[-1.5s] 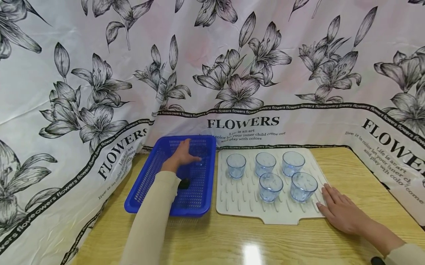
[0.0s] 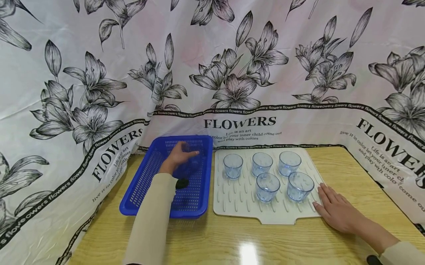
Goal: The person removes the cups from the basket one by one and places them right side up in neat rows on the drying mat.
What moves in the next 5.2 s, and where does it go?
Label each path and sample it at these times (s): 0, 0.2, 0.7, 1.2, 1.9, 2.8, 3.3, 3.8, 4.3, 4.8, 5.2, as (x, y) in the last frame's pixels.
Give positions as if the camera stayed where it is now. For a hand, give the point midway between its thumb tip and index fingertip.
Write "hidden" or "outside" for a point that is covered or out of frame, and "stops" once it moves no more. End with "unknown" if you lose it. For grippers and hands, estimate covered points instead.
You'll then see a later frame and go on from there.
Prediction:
clear blue glass cup: (191, 155) (190, 150) (190, 145) (192, 141) (201, 142) (220, 153) (229, 164) (235, 178) (236, 186) stops
left hand: (196, 147) (195, 143) (193, 139) (195, 135) (203, 137) (222, 148) (232, 157) (238, 172) (238, 180) stops

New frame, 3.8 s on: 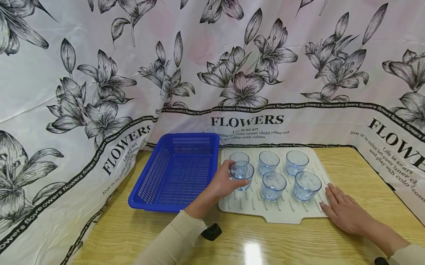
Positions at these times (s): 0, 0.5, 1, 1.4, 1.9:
clear blue glass cup: (242, 175) (242, 184) stops
left hand: (245, 170) (245, 177) (244, 180) (242, 178) (237, 172)

